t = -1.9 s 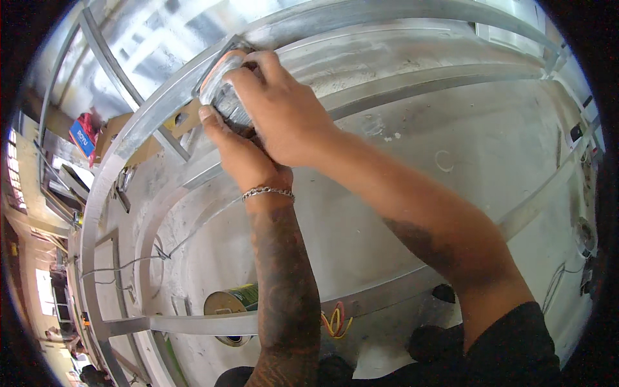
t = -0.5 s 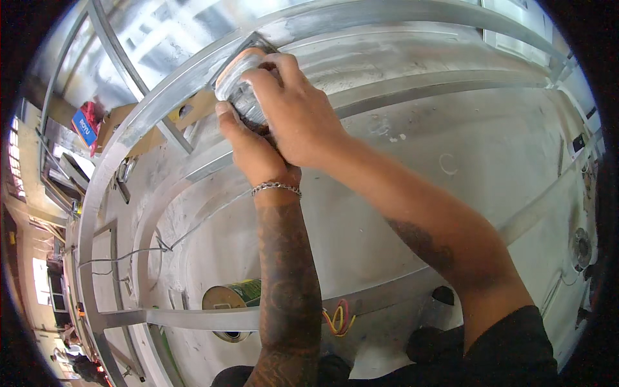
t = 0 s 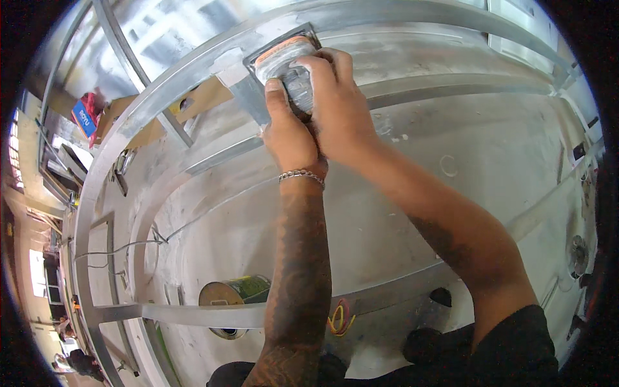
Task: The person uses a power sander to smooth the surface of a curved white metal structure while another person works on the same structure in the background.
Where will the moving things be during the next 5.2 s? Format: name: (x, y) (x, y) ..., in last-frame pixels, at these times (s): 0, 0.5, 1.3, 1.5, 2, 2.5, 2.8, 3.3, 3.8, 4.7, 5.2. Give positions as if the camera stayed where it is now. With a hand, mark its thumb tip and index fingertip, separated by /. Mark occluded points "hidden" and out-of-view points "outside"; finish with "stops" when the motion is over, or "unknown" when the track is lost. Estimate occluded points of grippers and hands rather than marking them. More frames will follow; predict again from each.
grey and orange power sander: (287, 68) (291, 70) (274, 75) (286, 71) (299, 70) (295, 68) (295, 70) (271, 75) (272, 73) (276, 59) (252, 61)
left hand: (262, 81)/(295, 80) (265, 82)/(294, 83) (249, 91)/(288, 83) (263, 84)/(295, 82) (282, 77)/(315, 82) (269, 80)/(305, 75) (273, 78)/(308, 81) (240, 86)/(283, 83) (247, 77)/(286, 86) (253, 63)/(284, 69) (217, 74)/(264, 64)

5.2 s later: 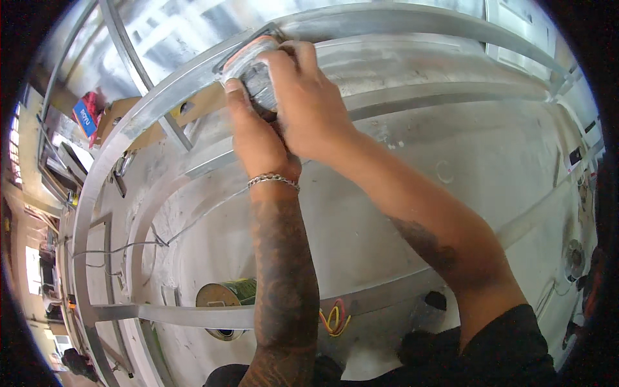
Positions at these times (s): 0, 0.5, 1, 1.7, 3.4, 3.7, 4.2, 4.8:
grey and orange power sander: (251, 70) (294, 69) (235, 93) (230, 109) (262, 112) (268, 114) (256, 111) (248, 111)
left hand: (218, 81)/(263, 73) (269, 74)/(298, 78) (207, 112)/(249, 93) (207, 134)/(243, 103) (243, 122)/(284, 115) (244, 128)/(281, 115) (232, 130)/(270, 117) (219, 134)/(257, 119)
right hand: (273, 93)/(269, 60) (310, 99)/(313, 56) (257, 115)/(238, 85) (259, 129)/(235, 98) (298, 144)/(253, 111) (301, 145)/(255, 113) (289, 147)/(245, 112) (286, 149)/(241, 114)

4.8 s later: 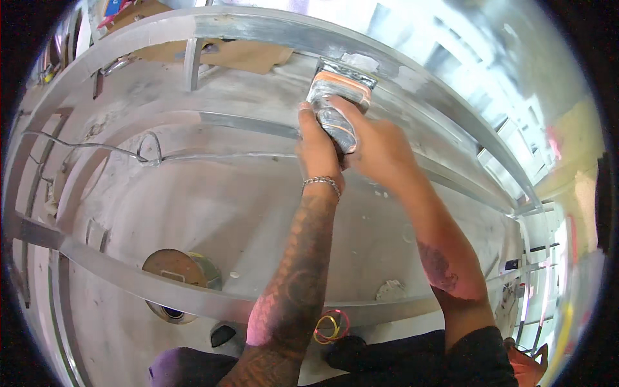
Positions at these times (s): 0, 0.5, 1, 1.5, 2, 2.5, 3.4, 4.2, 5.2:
grey and orange power sander: (339, 103) (342, 101) (339, 103) (338, 108) (334, 106) (328, 97) (322, 91) stops
left hand: (299, 101)/(331, 112) (305, 100)/(330, 106) (300, 106)/(330, 109) (299, 106)/(327, 109) (294, 104)/(323, 109) (271, 77)/(302, 89) (281, 95)/(280, 93) (275, 63)/(299, 78) (281, 57)/(298, 73)
right hand: (345, 156)/(334, 101) (352, 150)/(337, 100) (349, 153)/(335, 100) (350, 150)/(333, 104) (344, 152)/(330, 106) (312, 127)/(314, 94) (275, 128)/(288, 100) (287, 123)/(310, 84) (282, 115)/(305, 90)

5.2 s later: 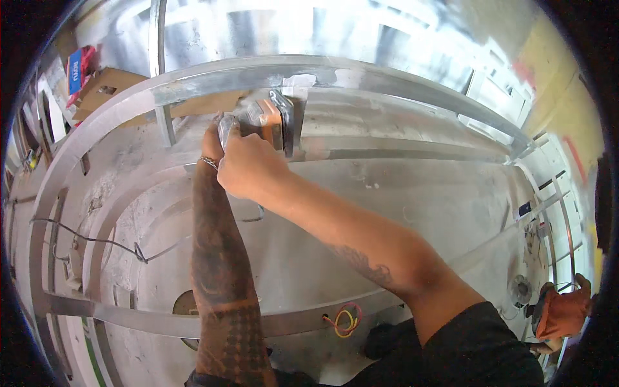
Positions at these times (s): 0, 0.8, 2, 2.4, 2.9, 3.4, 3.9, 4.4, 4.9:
grey and orange power sander: (259, 120) (269, 130) (284, 126) (285, 128) (285, 123) (282, 120) (284, 119) (280, 116) (281, 110)
left hand: (220, 105)/(240, 112) (222, 136)/(251, 130) (280, 129)/(273, 145) (264, 134)/(270, 139) (266, 125)/(272, 136) (253, 123)/(273, 127) (255, 121)/(279, 118) (250, 123)/(280, 120) (253, 113)/(276, 111)
right hand: (227, 159)/(241, 130) (276, 174)/(264, 132) (299, 174)/(292, 120) (301, 175)/(287, 126) (297, 171)/(287, 120) (292, 167)/(280, 115) (303, 158)/(282, 110) (298, 162)/(279, 115) (297, 156)/(278, 105)

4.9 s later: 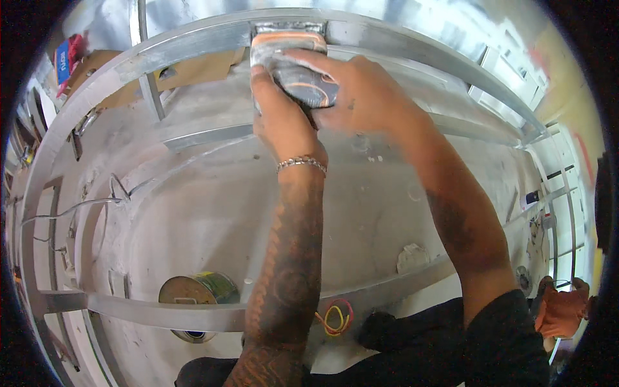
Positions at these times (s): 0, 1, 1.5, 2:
left hand: (254, 67)/(284, 67) (260, 76)/(288, 80) (263, 77)/(290, 83) (258, 80)/(285, 83)
right hand: (310, 121)/(287, 58) (315, 123)/(290, 62) (326, 123)/(298, 62) (319, 124)/(295, 65)

